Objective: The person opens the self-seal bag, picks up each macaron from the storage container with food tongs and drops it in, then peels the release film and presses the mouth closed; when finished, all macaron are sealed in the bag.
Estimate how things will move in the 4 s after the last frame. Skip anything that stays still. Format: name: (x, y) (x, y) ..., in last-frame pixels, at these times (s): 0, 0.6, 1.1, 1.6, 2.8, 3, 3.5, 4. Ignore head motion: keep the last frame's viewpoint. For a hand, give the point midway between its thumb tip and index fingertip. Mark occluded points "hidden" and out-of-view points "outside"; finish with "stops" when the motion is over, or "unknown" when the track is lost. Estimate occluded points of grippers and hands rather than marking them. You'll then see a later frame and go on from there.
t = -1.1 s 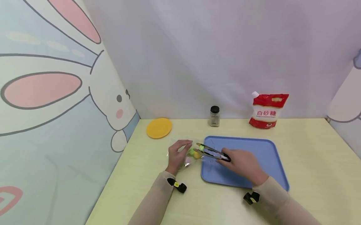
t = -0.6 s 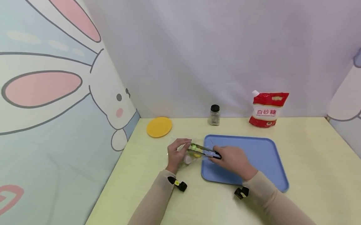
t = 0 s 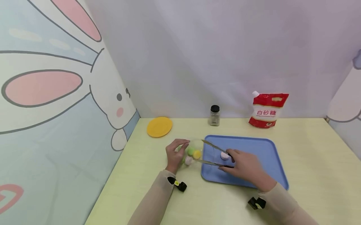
metal food tongs with black handles: (218, 156) (252, 161) (252, 162) (251, 162) (248, 166) stops
right hand: (225, 166) (257, 169) (259, 171) (258, 171) (255, 174) (256, 174) (256, 174) (254, 176)

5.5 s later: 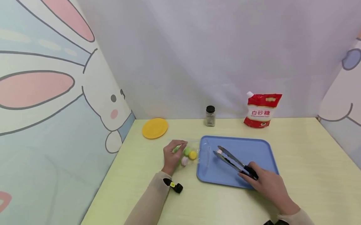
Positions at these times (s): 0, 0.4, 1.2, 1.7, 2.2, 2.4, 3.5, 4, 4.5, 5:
metal food tongs with black handles: (237, 163) (235, 166) (229, 158) (209, 153) (202, 153) (202, 153) (298, 158) (294, 162) (294, 162) (298, 168)
clear self-seal bag with macarons: (191, 154) (190, 154) (190, 154) (189, 154) (189, 154) (189, 155) (192, 153) (195, 152) (196, 152) (198, 139)
pale pink macaron: (219, 152) (214, 156) (208, 146) (190, 146) (185, 149) hidden hidden hidden hidden hidden
left hand: (186, 145) (186, 145) (186, 145) (185, 144) (186, 145) (185, 145) (185, 141) (200, 137) (202, 141) (193, 128)
right hand: (246, 176) (246, 178) (242, 171) (220, 162) (214, 162) (214, 162) (305, 164) (303, 164) (302, 164) (254, 154)

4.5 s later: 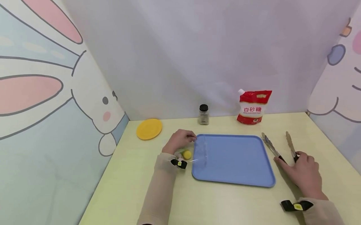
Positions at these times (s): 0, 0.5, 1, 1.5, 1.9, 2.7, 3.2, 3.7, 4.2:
clear self-seal bag with macarons: (190, 151) (191, 138) (199, 141) (207, 140) (215, 138) (216, 137) (215, 140) stops
left hand: (196, 140) (187, 128) (190, 126) (188, 125) (194, 127) (207, 127) (209, 130) (206, 135) (208, 134)
right hand: (293, 158) (247, 151) (210, 139) (218, 134) (226, 126) (223, 117) (204, 127) stops

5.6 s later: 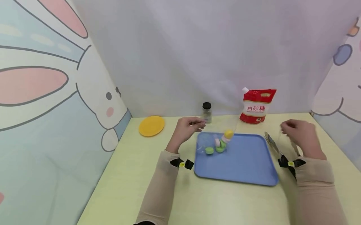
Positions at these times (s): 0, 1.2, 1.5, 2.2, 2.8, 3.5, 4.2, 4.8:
left hand: (206, 124) (212, 118) (218, 120) (206, 128) (204, 128) (204, 129) (210, 134) (217, 131)

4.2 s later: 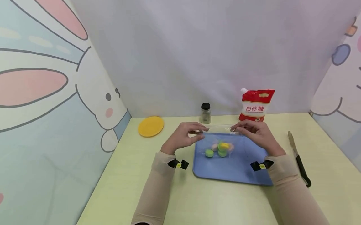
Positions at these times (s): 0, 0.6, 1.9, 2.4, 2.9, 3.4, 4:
clear self-seal bag with macarons: (218, 142) (218, 143) (217, 146) (209, 147) (189, 145) (176, 155) (176, 149)
left hand: (207, 134) (214, 131) (204, 135) (192, 134) (172, 132) (163, 136) (166, 130)
right hand: (239, 129) (235, 130) (236, 136) (227, 136) (205, 135) (191, 138) (192, 133)

